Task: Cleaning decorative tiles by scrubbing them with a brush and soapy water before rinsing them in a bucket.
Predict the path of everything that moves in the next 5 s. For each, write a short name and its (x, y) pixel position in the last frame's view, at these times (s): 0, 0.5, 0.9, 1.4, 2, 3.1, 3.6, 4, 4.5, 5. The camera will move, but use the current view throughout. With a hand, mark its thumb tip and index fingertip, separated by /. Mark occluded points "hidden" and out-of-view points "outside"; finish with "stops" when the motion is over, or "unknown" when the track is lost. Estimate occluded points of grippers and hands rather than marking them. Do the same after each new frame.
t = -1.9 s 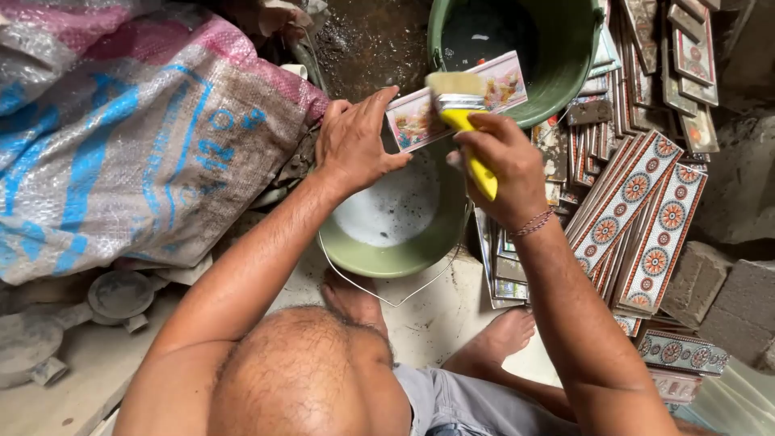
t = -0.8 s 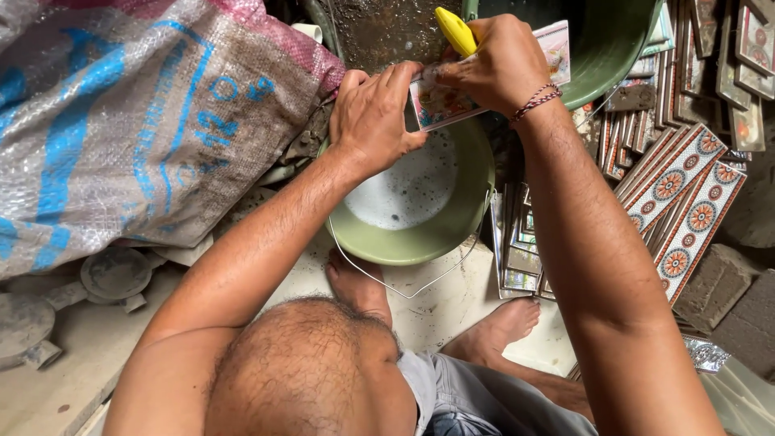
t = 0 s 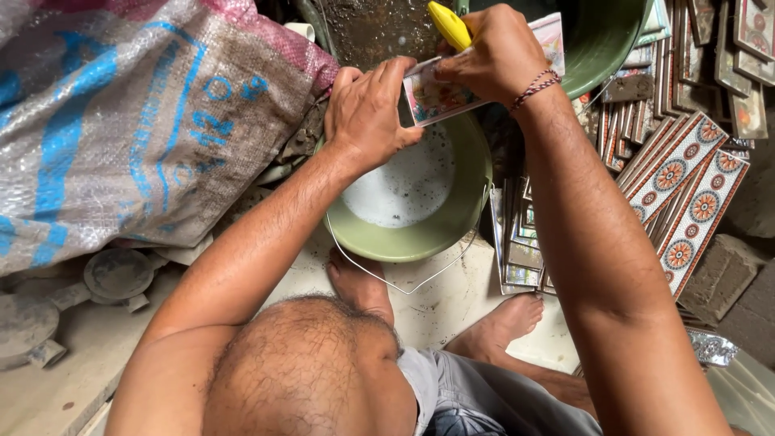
yellow-handled paintbrush: (459, 41) (461, 44) (467, 56) (481, 64) (558, 50) (461, 45) (592, 46) (458, 143) (536, 90) (479, 119)
right hand: (446, 71)/(447, 58) (438, 74)/(466, 60) (420, 96)/(477, 52) (435, 112)/(487, 62) (503, 51)/(530, 62) (423, 84)/(465, 52) (557, 10)/(545, 20) (450, 192)/(448, 169) (514, 116)/(520, 109) (474, 155)/(478, 145)

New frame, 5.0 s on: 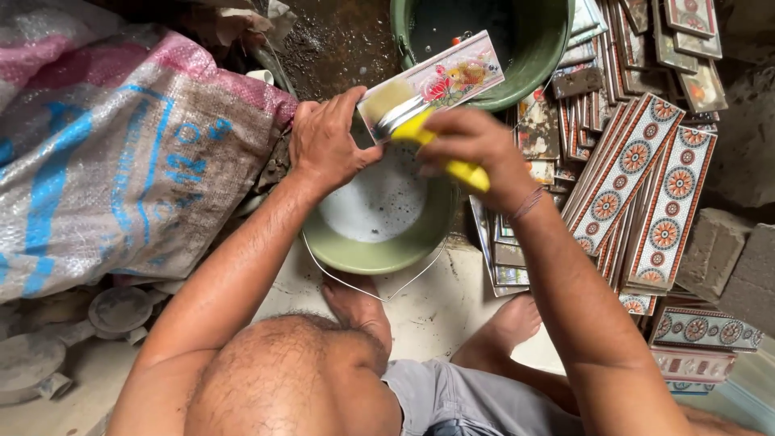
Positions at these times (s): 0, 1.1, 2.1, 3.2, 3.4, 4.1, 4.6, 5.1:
yellow-handled paintbrush: (420, 131) (504, 115) (498, 111) (415, 115) (470, 86) (406, 116) (450, 99) (450, 108)
right hand: (422, 164)/(424, 154) (485, 138)/(497, 128) (481, 135)/(488, 131) (411, 148)/(416, 147) (454, 108)/(457, 110) (402, 144)/(401, 148) (437, 124)/(436, 127) (444, 137)/(447, 137)

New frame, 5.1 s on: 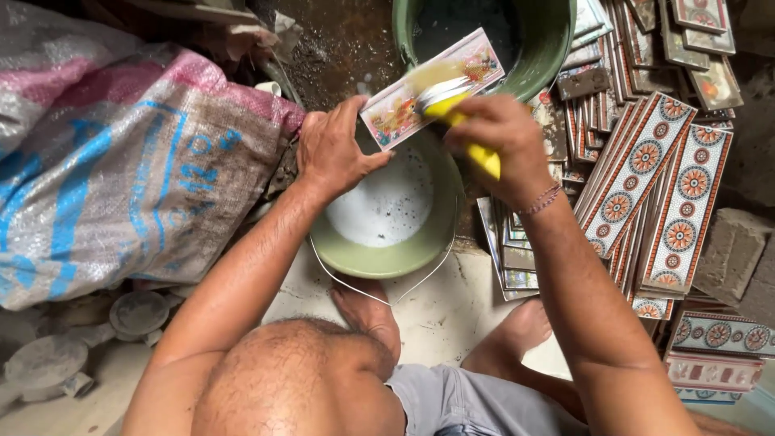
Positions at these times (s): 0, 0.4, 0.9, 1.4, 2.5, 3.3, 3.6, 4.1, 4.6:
yellow-handled paintbrush: (453, 113) (478, 83) (477, 61) (425, 130) (484, 107) (455, 124) (477, 89) (443, 134) (468, 127)
left hand: (393, 157)/(364, 100) (391, 155)/(365, 100) (391, 157)/(364, 102) (394, 155)/(364, 100) (391, 157)/(365, 101) (392, 153)/(365, 97) (392, 150)/(365, 97) (393, 150)/(364, 98) (395, 153)/(385, 98)
right hand: (448, 141)/(451, 141) (467, 83)/(474, 75) (463, 71)/(461, 55) (406, 142)/(404, 127) (469, 107)/(471, 104) (434, 132)/(432, 130) (444, 101)/(453, 92) (429, 151)/(427, 146) (451, 136)/(449, 129)

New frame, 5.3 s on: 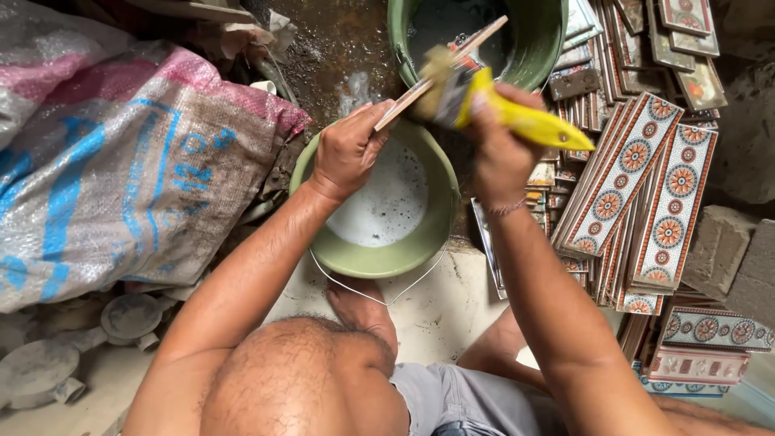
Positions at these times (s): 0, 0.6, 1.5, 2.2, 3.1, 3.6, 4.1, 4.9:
pink floral border tile: (441, 73) (439, 72) (440, 75) (420, 91) (409, 107) (418, 102) stops
yellow-handled paintbrush: (494, 107) (445, 133) (480, 105) (457, 117) (480, 85) (440, 161) (492, 123) (447, 156)
left hand: (392, 123)/(393, 101) (389, 118)/(394, 103) (389, 117)/(389, 96) (378, 115)/(385, 125) (370, 131)/(378, 126) (372, 132)/(378, 129) (373, 130)/(381, 126) (371, 119)/(375, 132)
right hand: (479, 101)/(496, 93) (437, 155)/(431, 153) (453, 121)/(460, 110) (443, 128)/(446, 120) (463, 90)/(465, 89) (438, 186)/(427, 168) (470, 140)/(476, 135) (438, 164)/(435, 164)

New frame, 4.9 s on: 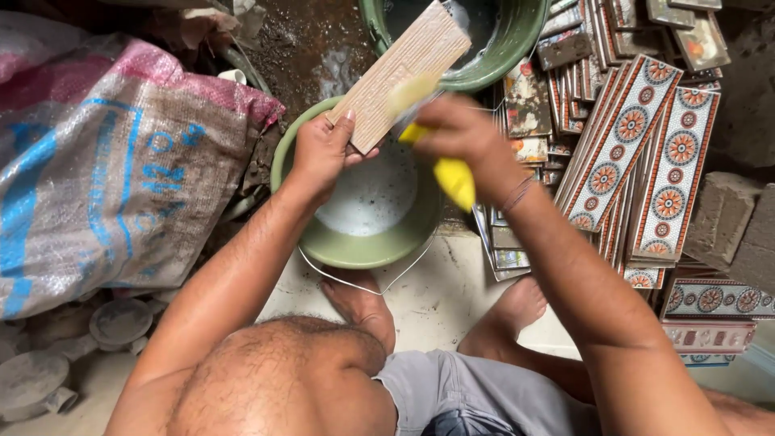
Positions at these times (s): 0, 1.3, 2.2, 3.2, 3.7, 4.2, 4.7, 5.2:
yellow-handled paintbrush: (432, 138) (470, 93) (474, 70) (480, 59) (421, 106) (382, 157) (398, 135) (440, 76)
right hand: (423, 147)/(420, 147) (450, 112)/(456, 103) (459, 68)/(457, 65) (446, 56)/(450, 52) (395, 109)/(397, 105) (363, 166)/(363, 168) (392, 145)/(376, 137) (443, 90)/(422, 94)

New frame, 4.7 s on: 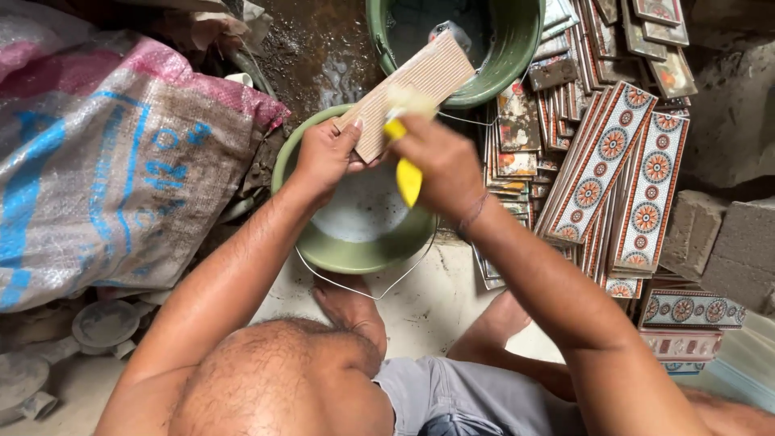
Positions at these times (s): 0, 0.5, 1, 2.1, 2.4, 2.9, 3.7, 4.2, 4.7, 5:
pink floral border tile: (404, 96) (406, 97) (411, 100) (406, 102) (408, 99) (411, 97) (411, 96) (375, 48) (397, 83) (355, 99)
yellow-handled paintbrush: (406, 143) (449, 90) (500, 48) (438, 79) (415, 94) (403, 140) (407, 153) (476, 113) (466, 110) (481, 103)
left hand: (361, 124)/(367, 120) (364, 124)/(372, 124) (364, 127)/(372, 126) (365, 122)/(372, 126) (367, 119)/(371, 127) (367, 124)/(373, 123) (362, 121)/(367, 128) (378, 140)/(374, 143) (373, 125)/(344, 71) (316, 84)/(311, 75)
right hand: (399, 153)/(386, 144) (451, 103)/(431, 106) (470, 40)/(481, 44) (424, 107)/(420, 90) (385, 94)/(392, 87) (397, 157)/(387, 157) (389, 161)/(391, 162) (439, 116)/(445, 89) (445, 127)/(454, 126) (451, 115)/(456, 97)

